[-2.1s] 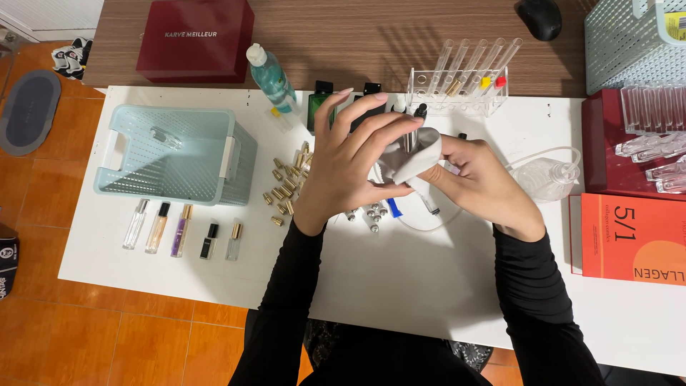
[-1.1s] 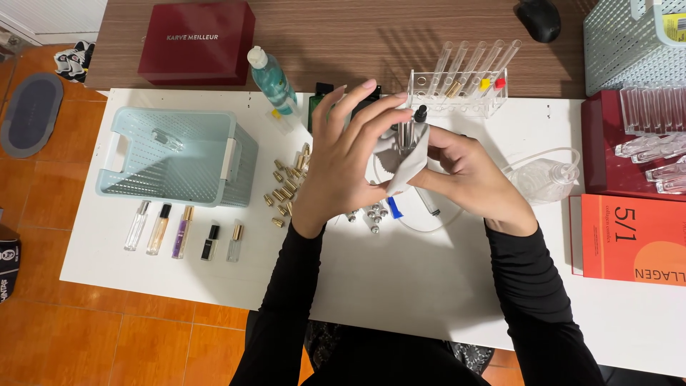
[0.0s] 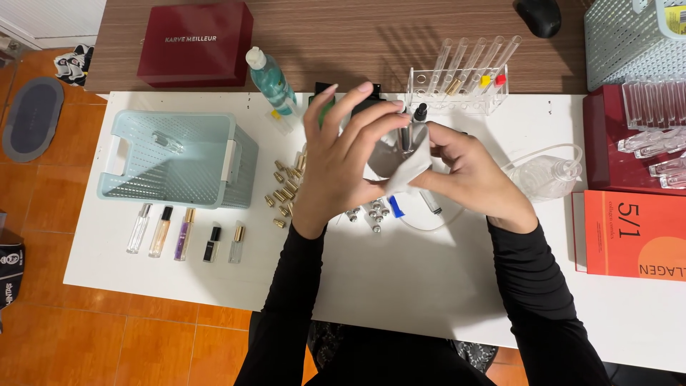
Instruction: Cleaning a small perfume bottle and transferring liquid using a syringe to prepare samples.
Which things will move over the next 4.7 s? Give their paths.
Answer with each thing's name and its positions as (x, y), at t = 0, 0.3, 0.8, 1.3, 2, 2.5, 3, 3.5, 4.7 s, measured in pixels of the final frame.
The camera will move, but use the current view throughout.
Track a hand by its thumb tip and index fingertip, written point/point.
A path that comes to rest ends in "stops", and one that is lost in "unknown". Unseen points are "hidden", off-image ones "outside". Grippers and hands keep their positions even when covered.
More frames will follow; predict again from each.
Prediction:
left hand: (408, 168)/(398, 115) (415, 181)/(404, 117) (413, 183)/(404, 118) (412, 181)/(406, 119) (416, 167)/(403, 119) (418, 184)/(407, 121) (421, 182)/(404, 120) (411, 174)/(389, 107) (415, 186)/(403, 120)
right hand: (409, 179)/(399, 140) (416, 170)/(404, 147) (416, 163)/(405, 148) (419, 159)/(409, 148) (413, 174)/(402, 143) (418, 169)/(408, 146) (420, 174)/(410, 154) (406, 176)/(391, 150) (407, 167)/(402, 143)

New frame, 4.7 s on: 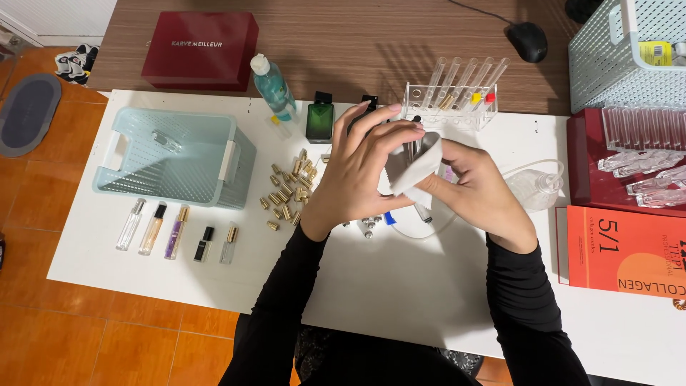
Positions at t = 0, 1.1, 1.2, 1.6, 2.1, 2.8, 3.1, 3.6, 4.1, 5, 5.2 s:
small clear glass perfume bottle: (412, 152) (414, 153) (413, 153) (414, 153) (409, 173) (406, 151) (408, 151) (404, 141) (408, 141) (406, 178) (406, 185)
left hand: (420, 197)/(414, 133) (418, 190)/(423, 129) (417, 192)/(422, 129) (415, 192)/(422, 130) (416, 194)/(422, 134) (406, 184)/(410, 128) (411, 192)/(413, 129) (409, 180)/(410, 119) (408, 193)/(414, 121) (410, 203)/(422, 140) (412, 195)/(415, 137)
right hand: (414, 178)/(409, 155) (420, 175)/(415, 161) (421, 175)/(416, 163) (419, 175)/(419, 165) (419, 172)/(417, 163) (407, 184)/(401, 161) (414, 175)/(409, 165) (418, 162)/(406, 153) (409, 168)/(400, 152) (411, 163)/(401, 161) (415, 162)/(412, 148)

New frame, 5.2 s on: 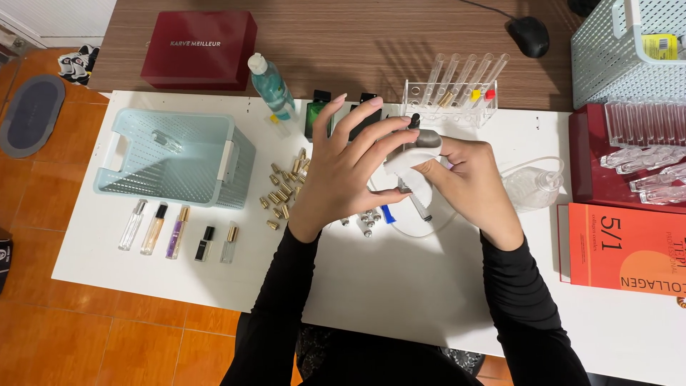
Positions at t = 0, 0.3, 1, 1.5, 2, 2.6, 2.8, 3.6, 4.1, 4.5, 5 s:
light grey cleaning cloth: (414, 163) (415, 163) (418, 161) (407, 169) (407, 180) (409, 166) (405, 172) (406, 168) (413, 163) (410, 170) (421, 163)
left hand: (410, 194)/(412, 135) (410, 206)/(416, 140) (413, 208)/(411, 139) (406, 207)/(416, 138) (423, 225)/(421, 139) (407, 197)/(412, 136) (406, 201)/(418, 141) (410, 202)/(419, 137) (408, 197)/(417, 134) (406, 203)/(422, 143) (411, 206)/(418, 139)
right hand: (414, 161)/(410, 147) (417, 168)/(407, 155) (415, 157)/(405, 146) (413, 161)/(399, 154) (421, 163)/(409, 166) (410, 166)/(407, 157) (408, 168)/(404, 159) (415, 170)/(412, 171) (414, 164)/(412, 154) (413, 169)/(416, 168) (423, 166)/(417, 158)

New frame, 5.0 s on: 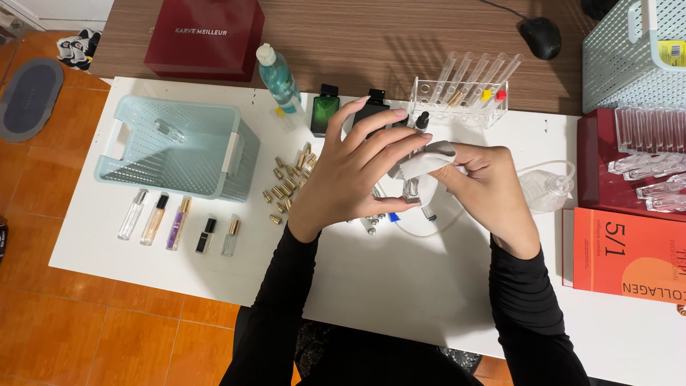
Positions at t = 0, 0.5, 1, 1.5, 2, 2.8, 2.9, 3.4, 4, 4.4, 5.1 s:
small clear glass perfume bottle: (412, 182) (408, 188) (410, 172) (411, 154) (409, 185) (412, 150) (399, 144) (398, 138) (402, 146) (415, 153) (441, 194)
light grey cleaning cloth: (428, 163) (422, 165) (414, 174) (420, 166) (425, 168) (418, 174) (410, 179) (409, 173) (412, 165) (442, 158) (466, 195)
left hand: (417, 206)/(427, 138) (409, 212)/(424, 139) (419, 210)/(427, 142) (410, 210)/(419, 126) (420, 220)/(425, 131) (412, 196)/(413, 133) (414, 180)/(402, 121) (413, 166)/(392, 114) (420, 171)/(395, 125) (421, 190)/(400, 132) (436, 201)/(423, 179)
right hand: (429, 165)/(423, 158) (429, 165)/(424, 166) (421, 169)/(409, 159) (424, 166)/(413, 158) (430, 162)/(416, 160) (421, 179)/(408, 178) (414, 190)/(402, 181) (402, 181)/(392, 164) (415, 169)/(406, 151) (445, 161)/(428, 165) (464, 176)/(450, 167)

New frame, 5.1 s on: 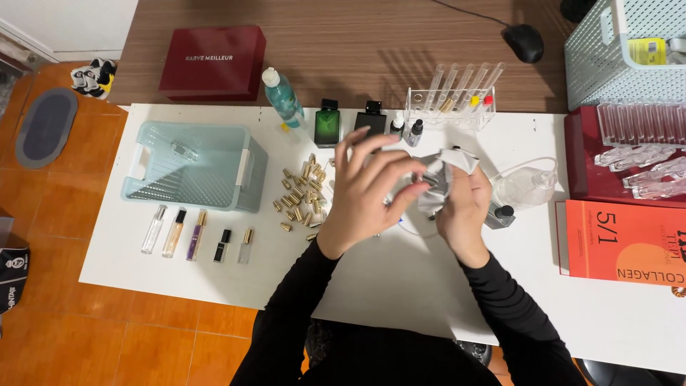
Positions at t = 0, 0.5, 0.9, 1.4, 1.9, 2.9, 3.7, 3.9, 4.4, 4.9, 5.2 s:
small clear glass perfume bottle: (431, 179) (409, 218) (268, 176) (180, 151) (187, 146) (205, 145) stops
light grey cleaning cloth: (448, 174) (442, 219) (464, 255) (463, 256) (489, 264) (630, 254) (640, 245) stops
plastic syringe: (426, 201) (426, 201) (426, 201) (426, 201) (426, 201) (426, 201) (436, 184) (458, 176) (518, 165) (502, 182) (511, 193)
clear tube with blue connector: (394, 208) (394, 208) (394, 208) (394, 208) (394, 208) (402, 208) (422, 216) (422, 212) (418, 209) (420, 200) (453, 178)
left hand: (427, 185)/(415, 166) (403, 218)/(393, 199) unknown
right hand: (453, 165)/(440, 158) (462, 191)/(439, 195) (489, 228)/(473, 228) (491, 233)/(473, 234) (505, 252)/(488, 250) (619, 264)/(618, 256) (427, 197)/(433, 176) (442, 186)/(447, 159) (510, 181)/(548, 162) (507, 191)/(504, 167) (489, 202)/(505, 174)

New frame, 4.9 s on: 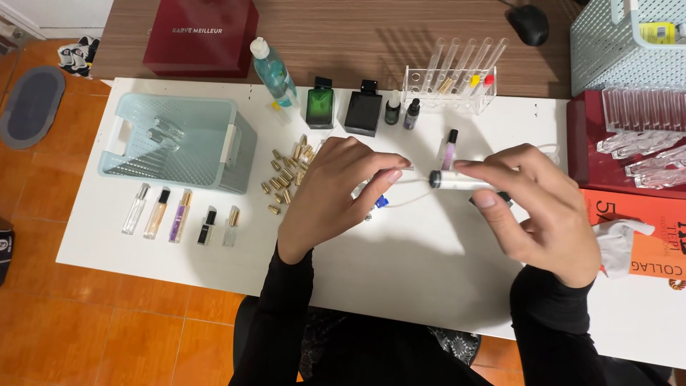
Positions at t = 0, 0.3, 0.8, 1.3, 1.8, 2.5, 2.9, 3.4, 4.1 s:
plastic syringe: (467, 181) (474, 192) (475, 190) (456, 184) (455, 183) (453, 187) (449, 183) (445, 184) (476, 189)
clear tube with blue connector: (382, 200) (415, 176) (386, 192) (376, 192) (375, 200) (404, 173) (403, 171) (401, 171) (414, 172)
left hand: (396, 176)/(402, 166) (401, 178)/(405, 168) (397, 181)/(408, 167) (390, 176)/(398, 162) (393, 175)/(399, 162) (373, 164)/(397, 166) (371, 161)/(394, 162) (370, 157)/(392, 158) (401, 173)/(410, 154)
right hand: (476, 191)/(472, 165) (455, 202)/(470, 173) (457, 198)/(469, 169) (439, 194)/(447, 167) (438, 192)/(446, 165) (435, 196)/(442, 171) (432, 190)/(441, 169) (427, 190)/(435, 169) (457, 194)/(468, 170)

